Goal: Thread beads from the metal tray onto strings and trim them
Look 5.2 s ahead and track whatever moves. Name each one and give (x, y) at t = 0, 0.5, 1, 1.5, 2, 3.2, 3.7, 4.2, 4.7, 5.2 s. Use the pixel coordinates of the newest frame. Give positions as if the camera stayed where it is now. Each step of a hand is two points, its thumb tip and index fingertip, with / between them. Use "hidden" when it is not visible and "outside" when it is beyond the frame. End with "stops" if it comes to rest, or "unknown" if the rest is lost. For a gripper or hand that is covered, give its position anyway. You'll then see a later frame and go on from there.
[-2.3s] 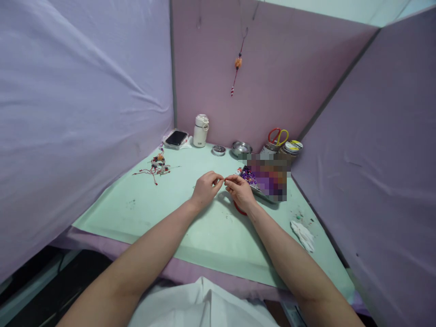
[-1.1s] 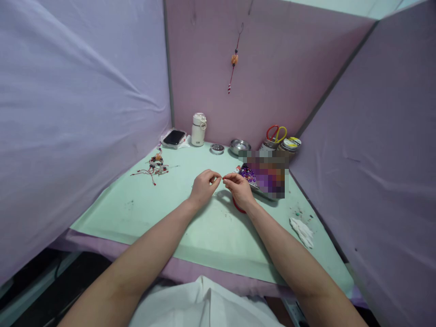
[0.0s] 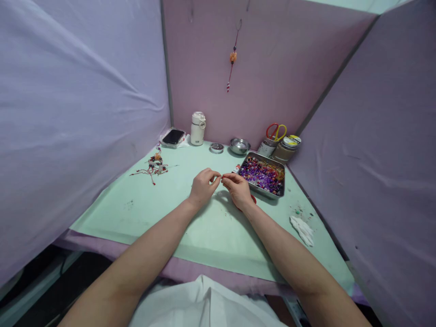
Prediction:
thin green string: (222, 177) (222, 176) (223, 176) (222, 177) (223, 176) (221, 180) (220, 181) (220, 173) (220, 177) (219, 185)
right hand: (223, 179)/(224, 176) (223, 179)/(224, 176) (223, 179)/(225, 176) (222, 179)/(224, 176) (224, 178)/(225, 176) (223, 179)/(221, 179) (224, 178)/(222, 179) (243, 169)/(242, 171) (247, 169)/(246, 168) (223, 179)/(222, 179)

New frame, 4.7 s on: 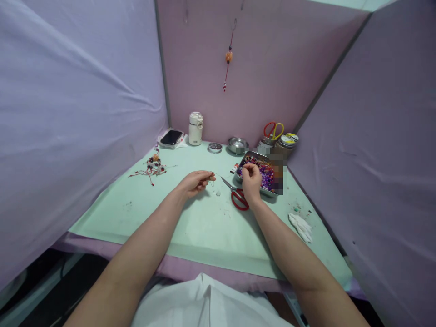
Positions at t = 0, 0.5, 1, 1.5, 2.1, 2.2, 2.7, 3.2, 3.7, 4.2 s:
thin green string: (218, 176) (217, 185) stops
left hand: (213, 173)/(213, 176) (220, 179)/(219, 183) (220, 179)/(219, 184) (221, 180)/(219, 184) (217, 177)/(217, 179) (217, 177)/(216, 180) (220, 179)/(219, 182) (218, 174)/(219, 178) (216, 180)/(216, 178) (217, 181)/(216, 184)
right hand: (244, 168)/(244, 167) (221, 179)/(220, 178) (223, 178)/(223, 179) (224, 178)/(223, 179) (256, 164)/(255, 165) (259, 164)/(257, 165) (233, 171)/(231, 168) (224, 175)/(222, 176) (224, 180)/(223, 182) (224, 181)/(222, 183)

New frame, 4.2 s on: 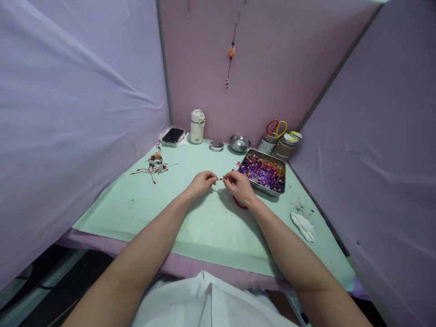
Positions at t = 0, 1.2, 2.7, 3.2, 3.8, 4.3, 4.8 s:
right hand: (226, 180)/(224, 181) (225, 181)/(222, 176) (225, 177)/(226, 174) (225, 178)/(226, 173) (227, 177)/(226, 172) (226, 178)/(226, 174) (227, 179)/(225, 176)

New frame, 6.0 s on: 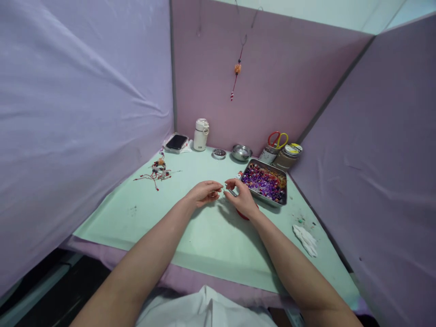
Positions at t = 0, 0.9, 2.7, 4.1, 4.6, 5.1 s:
right hand: (227, 191)/(226, 184) (228, 186)/(227, 190) (229, 186)/(226, 185) (228, 186)/(225, 184) (221, 193)/(220, 195) (227, 186)/(225, 188)

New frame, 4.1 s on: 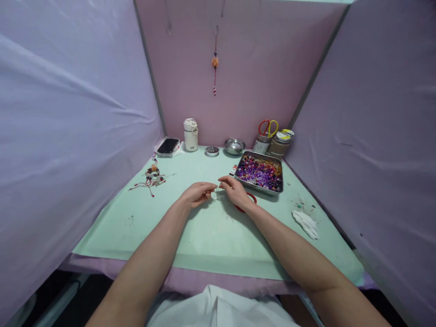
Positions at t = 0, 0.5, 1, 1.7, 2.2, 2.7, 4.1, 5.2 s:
right hand: (222, 182)/(219, 181) (216, 190)/(215, 193) (220, 182)/(219, 185) (220, 183)/(220, 187) (220, 184)/(221, 187) (221, 182)/(221, 183) (216, 191)/(208, 190) (216, 186)/(216, 189)

